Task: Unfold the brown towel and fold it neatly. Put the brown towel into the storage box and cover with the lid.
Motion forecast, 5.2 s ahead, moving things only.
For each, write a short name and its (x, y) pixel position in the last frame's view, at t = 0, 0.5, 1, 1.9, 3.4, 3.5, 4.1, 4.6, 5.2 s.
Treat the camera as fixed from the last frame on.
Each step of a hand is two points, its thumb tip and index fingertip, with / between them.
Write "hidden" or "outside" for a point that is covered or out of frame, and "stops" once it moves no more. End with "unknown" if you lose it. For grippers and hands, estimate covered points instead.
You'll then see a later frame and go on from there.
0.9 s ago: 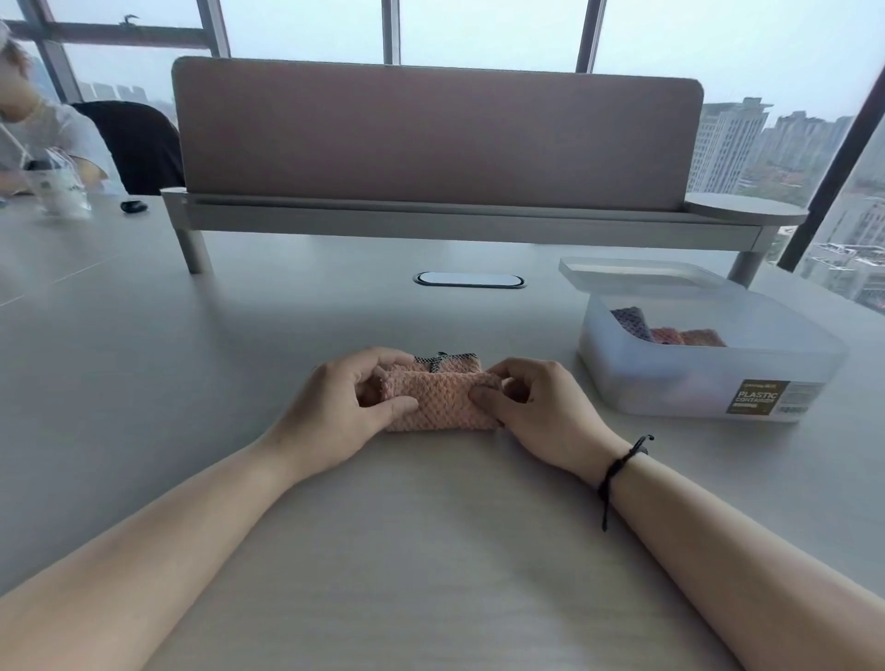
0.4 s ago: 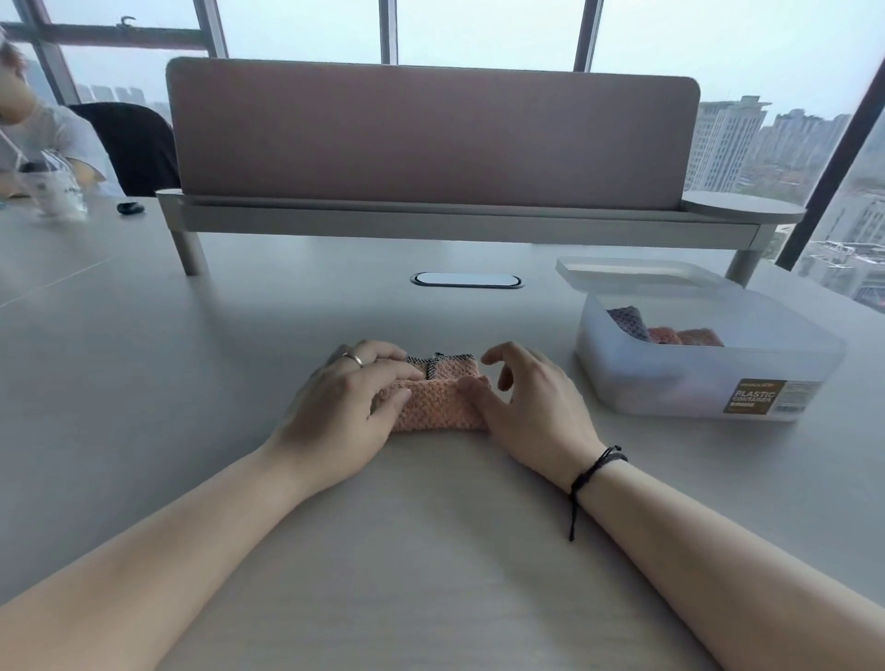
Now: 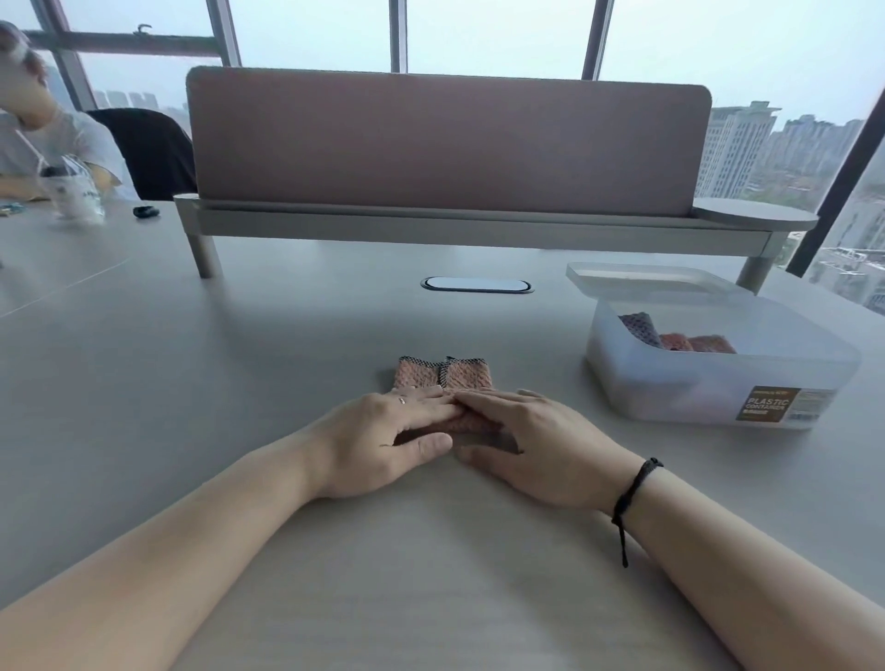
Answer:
brown towel: (442, 390) (445, 394) (448, 392) (460, 405) (514, 371) (545, 356) (715, 266) (674, 345) (660, 345)
left hand: (449, 436)/(475, 405) (415, 423)/(440, 382) (430, 412)/(426, 358) (462, 419)/(464, 374) (542, 380)/(544, 385) (592, 361)/(581, 367) (727, 283)/(700, 266) (663, 318)/(676, 304) (655, 315)/(669, 299)
right hand: (459, 445)/(448, 386) (462, 427)/(467, 409) (488, 400)/(492, 398) (476, 386)/(481, 378) (543, 341)/(540, 341) (582, 313)/(583, 314) (755, 265)/(753, 254) (731, 341)/(710, 334) (732, 356)/(682, 353)

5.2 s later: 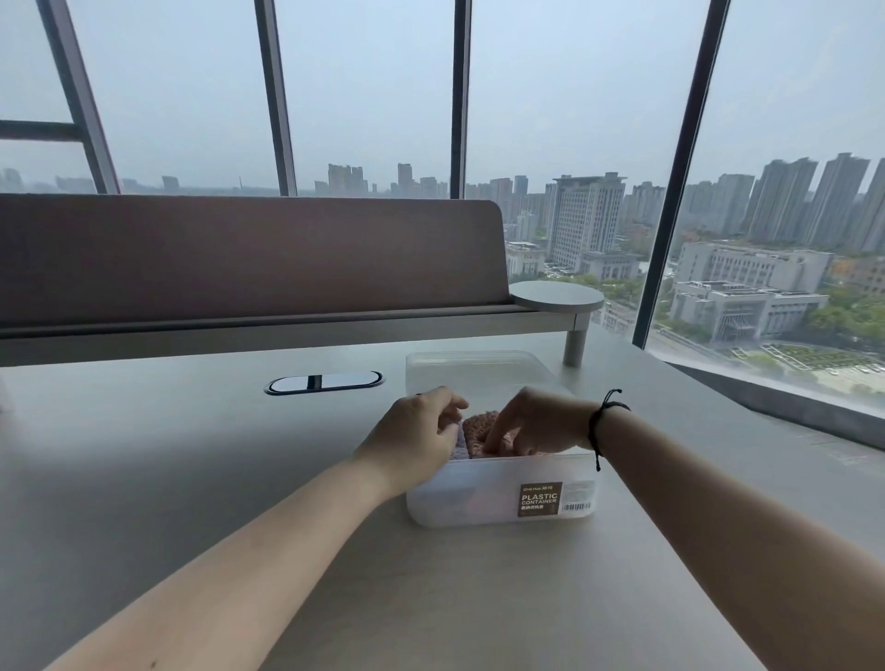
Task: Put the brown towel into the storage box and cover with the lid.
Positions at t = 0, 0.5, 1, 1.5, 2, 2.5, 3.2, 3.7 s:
brown towel: (481, 434) (284, 507) (284, 507) (284, 507) hidden hidden hidden hidden
translucent plastic storage box with hinged lid: (501, 476) (432, 497) (264, 567) (235, 572) (216, 572) (210, 575) (190, 583) (187, 585)
left hand: (450, 420)/(464, 400) (391, 447)/(399, 429) (175, 453)/(166, 445) (135, 444)/(166, 431) (111, 467)/(159, 455) (86, 466)/(155, 478) (103, 475)/(139, 498) (86, 480)/(155, 486)
right hand: (529, 445)/(481, 452) (477, 415)/(463, 406) (347, 479)/(327, 422) (376, 412)/(350, 422) (338, 450)/(299, 471) (301, 462)/(336, 416) (156, 587)/(170, 529) (159, 596)/(169, 536)

